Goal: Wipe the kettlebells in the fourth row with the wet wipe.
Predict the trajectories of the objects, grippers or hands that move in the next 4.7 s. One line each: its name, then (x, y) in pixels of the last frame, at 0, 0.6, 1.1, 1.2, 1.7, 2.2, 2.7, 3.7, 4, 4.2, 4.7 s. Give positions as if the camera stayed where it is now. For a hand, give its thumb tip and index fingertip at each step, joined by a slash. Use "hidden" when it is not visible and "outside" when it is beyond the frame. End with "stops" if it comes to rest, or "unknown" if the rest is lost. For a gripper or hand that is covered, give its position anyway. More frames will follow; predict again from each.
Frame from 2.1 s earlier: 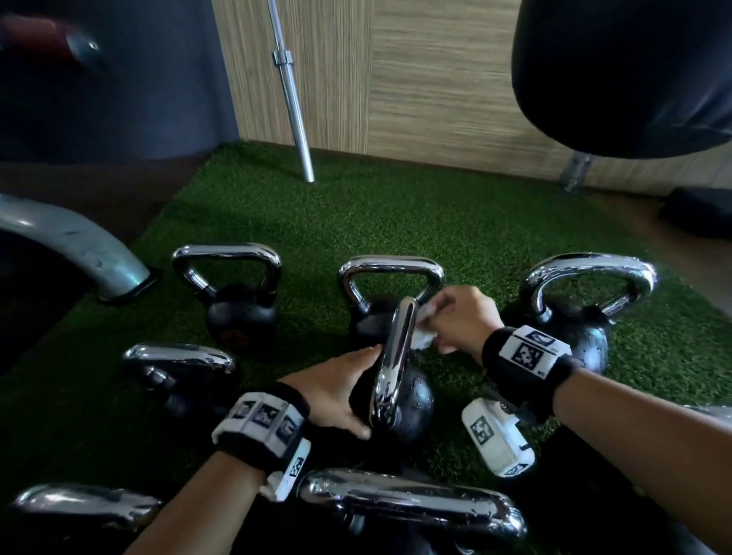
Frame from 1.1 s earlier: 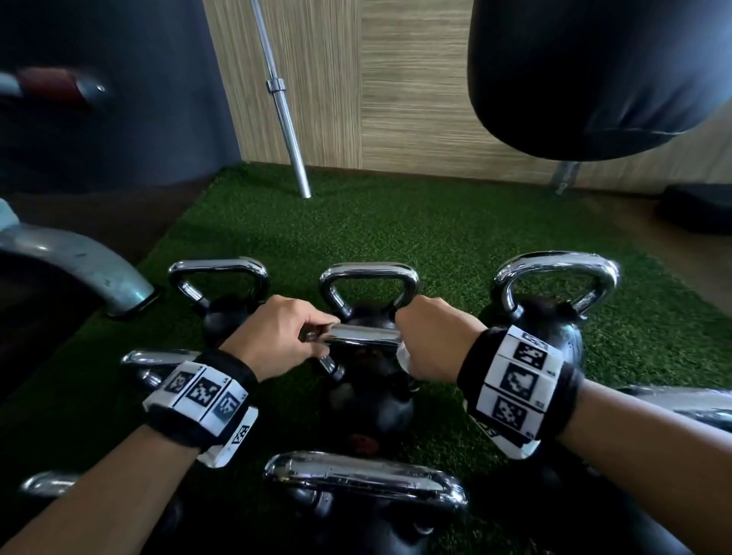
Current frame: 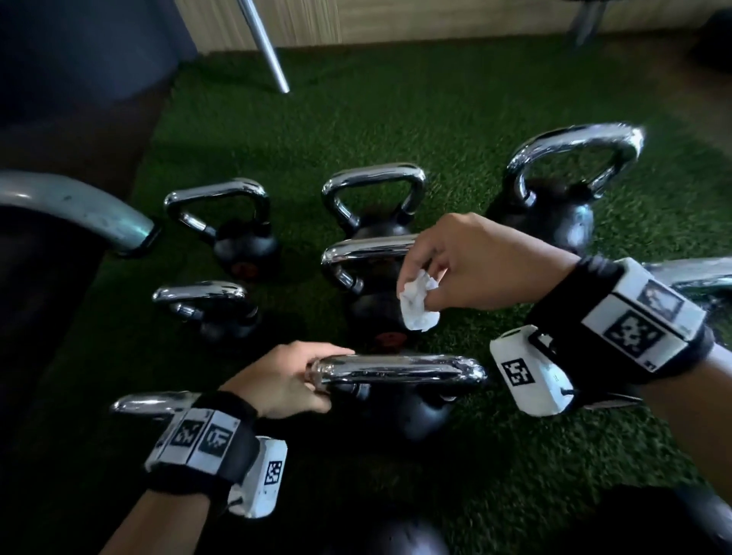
white wet wipe: (417, 302) (429, 360) (389, 370) (383, 369) (450, 369) (488, 377) (480, 409) (385, 356) (416, 373) (368, 361) (313, 364)
black kettlebell with chrome handle: (397, 398) (401, 388) (392, 387) (392, 386) (398, 386) (400, 383) (400, 383) (390, 431) (411, 401) (403, 398) (395, 401)
left hand: (327, 412)/(355, 364) (395, 441)/(367, 373) (391, 439)/(369, 375) (392, 436)/(371, 377) (392, 439)/(371, 378) (391, 442)/(371, 379) (381, 449)/(367, 382) (383, 368)/(392, 322) (409, 376)/(417, 350) (361, 366)/(367, 347) (305, 373)/(311, 374)
right hand: (419, 300)/(400, 298) (429, 357)/(411, 350) (411, 371)/(382, 357) (411, 379)/(384, 372) (484, 384)/(444, 374) (503, 379)/(482, 359) (482, 412)/(477, 399) (493, 375)/(507, 359) (431, 417)/(440, 381) (423, 406)/(434, 378) (426, 402)/(438, 378)

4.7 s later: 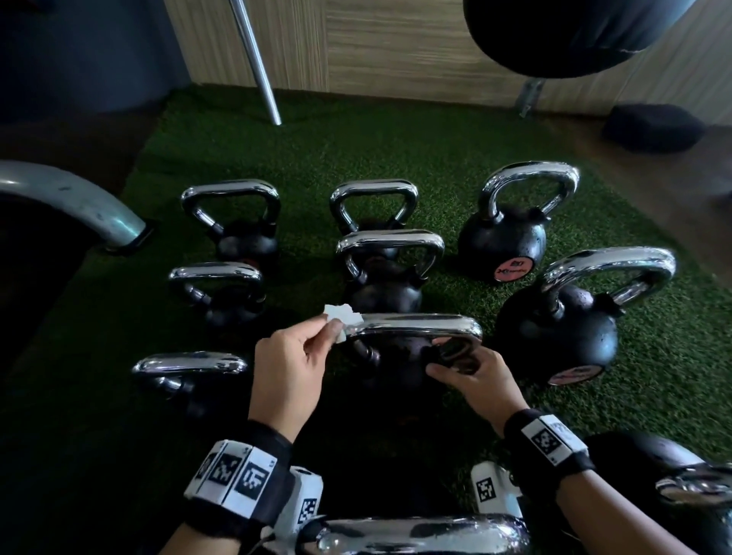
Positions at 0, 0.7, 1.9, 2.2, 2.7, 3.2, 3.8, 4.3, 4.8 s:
white wet wipe: (342, 319) (341, 354) (388, 304) (396, 287) (399, 343) (404, 391) (384, 373) (411, 327) (454, 313)
left hand: (338, 324)/(338, 331) (355, 356)/(353, 371) (389, 306)/(387, 316) (396, 290)/(394, 299) (407, 344)/(403, 355) (408, 400)/(405, 406) (389, 377)/(378, 389) (412, 328)/(414, 329) (424, 447)/(387, 330)
right hand: (427, 370)/(435, 350) (430, 378)/(437, 351) (417, 367)/(414, 336) (413, 369)/(415, 336) (413, 369)/(415, 338) (415, 368)/(415, 337) (430, 345)/(433, 322) (416, 350)/(412, 309) (464, 330)/(460, 311)

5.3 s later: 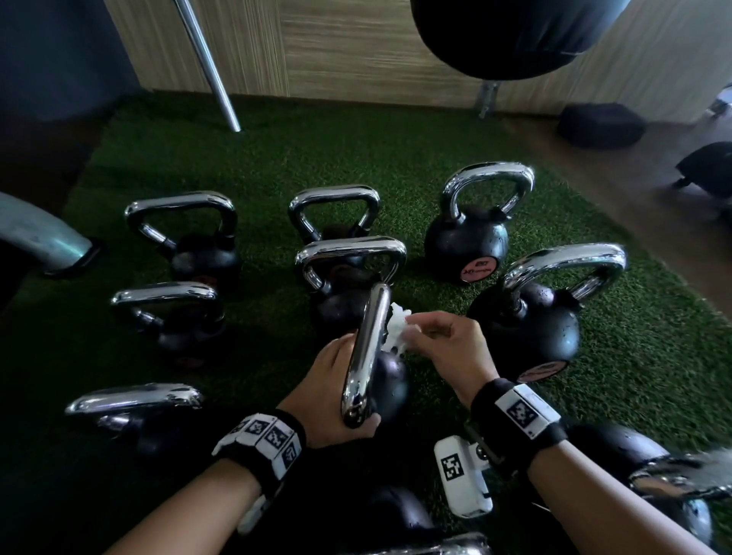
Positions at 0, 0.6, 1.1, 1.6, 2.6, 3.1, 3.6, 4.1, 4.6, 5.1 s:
white wet wipe: (396, 328) (392, 315) (391, 292) (378, 329) (370, 396) (372, 385) (328, 378) (369, 381) (394, 310) (397, 302)
black kettlebell with chrome handle: (371, 366) (370, 368) (368, 366) (368, 356) (358, 347) (363, 351) (363, 360) (363, 363) (370, 364) (370, 364)
left hand: (384, 420)/(374, 334) (390, 438)/(370, 336) (390, 435)/(367, 334) (386, 424)/(366, 332) (374, 406)/(366, 340) (383, 428)/(374, 348) (379, 434)/(371, 352) (379, 440)/(367, 346) (378, 435)/(360, 335) (380, 434)/(360, 333)
right hand: (401, 332)/(406, 318) (399, 304)/(392, 303) (400, 288)/(392, 276) (384, 327)/(378, 312) (371, 384)/(371, 380) (362, 370)/(360, 366) (365, 394)/(357, 386) (365, 383)/(350, 362) (372, 329)/(383, 318) (386, 307)/(398, 310)

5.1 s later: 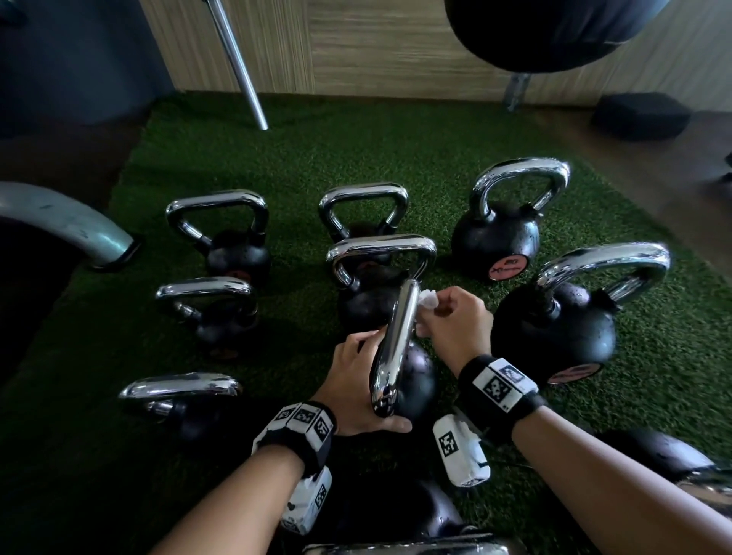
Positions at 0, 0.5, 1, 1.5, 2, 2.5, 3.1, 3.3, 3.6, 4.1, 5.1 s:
white wet wipe: (428, 300) (421, 311) (428, 303) (439, 314) (475, 344) (532, 443) outside outside outside outside outside
black kettlebell with chrome handle: (399, 360) (399, 360) (398, 363) (401, 362) (403, 376) stops
black kettlebell with chrome handle: (406, 528) (406, 528) (406, 528) (406, 528) (406, 528) (406, 528) (409, 535) (401, 529) (394, 529) (393, 539) outside
left hand: (410, 430)/(389, 330) (411, 433)/(388, 334) (403, 437)/(390, 318) (390, 397)/(398, 323) (364, 370)/(352, 347) (273, 535)/(318, 435) outside outside outside/(361, 541) outside/(361, 541) outside
right hand: (416, 304)/(429, 308) (424, 309)/(421, 319) (419, 310)/(404, 274) (440, 309)/(421, 301) (460, 345)/(455, 319) (516, 433)/(519, 422) outside outside outside outside outside

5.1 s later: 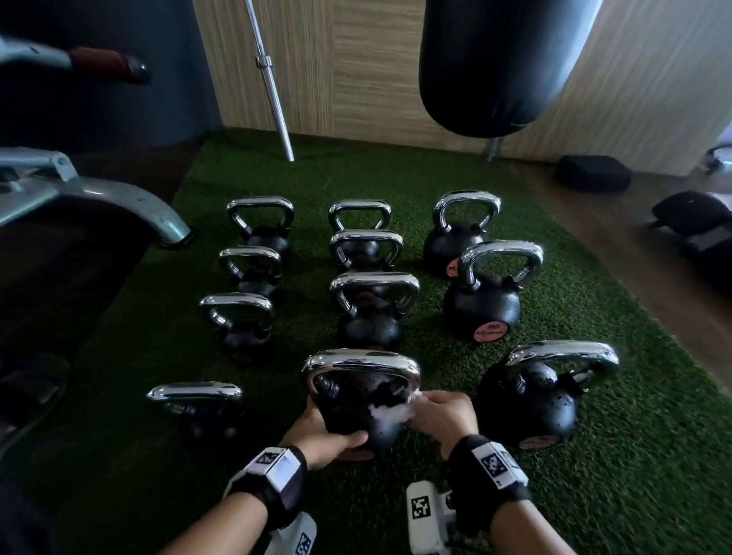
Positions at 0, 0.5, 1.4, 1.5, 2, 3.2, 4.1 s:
white wet wipe: (396, 412) (355, 385) (339, 344) (325, 347) (298, 364) (348, 349) (348, 343)
left hand: (367, 433)/(335, 405) (337, 377)/(358, 389) (334, 352)/(346, 337) (321, 350)/(329, 338) (292, 364)/(296, 358) (350, 354)/(346, 374) (351, 340)/(352, 341)
right hand: (408, 395)/(405, 401) (360, 393)/(369, 382) (374, 396)/(386, 393) (374, 397)/(385, 392) (373, 395)/(386, 386) (393, 420)/(383, 419) (394, 420)/(391, 384)

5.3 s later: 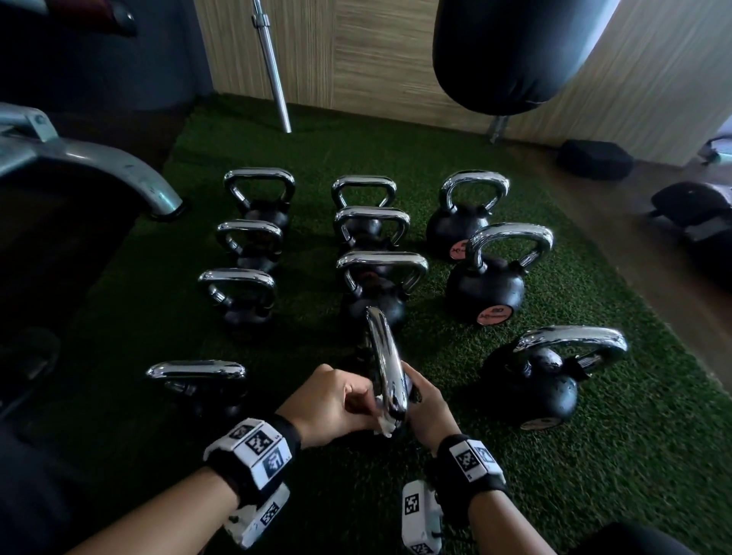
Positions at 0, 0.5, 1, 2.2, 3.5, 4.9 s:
white wet wipe: (385, 419) (378, 424) (376, 329) (452, 359) (399, 313) hidden
black kettlebell with chrome handle: (383, 383) (381, 384) (384, 392) (383, 381) (376, 376) (377, 370)
left hand: (390, 426)/(377, 416) (378, 424)/(377, 418) (372, 337)/(371, 326) (401, 425)/(359, 357) (381, 430)/(365, 336) (375, 427)/(372, 339)
right hand: (384, 399)/(395, 364) (383, 400)/(388, 363) (383, 352)/(384, 323) (454, 362)/(459, 356) (405, 323)/(397, 307) (378, 382)/(368, 382)

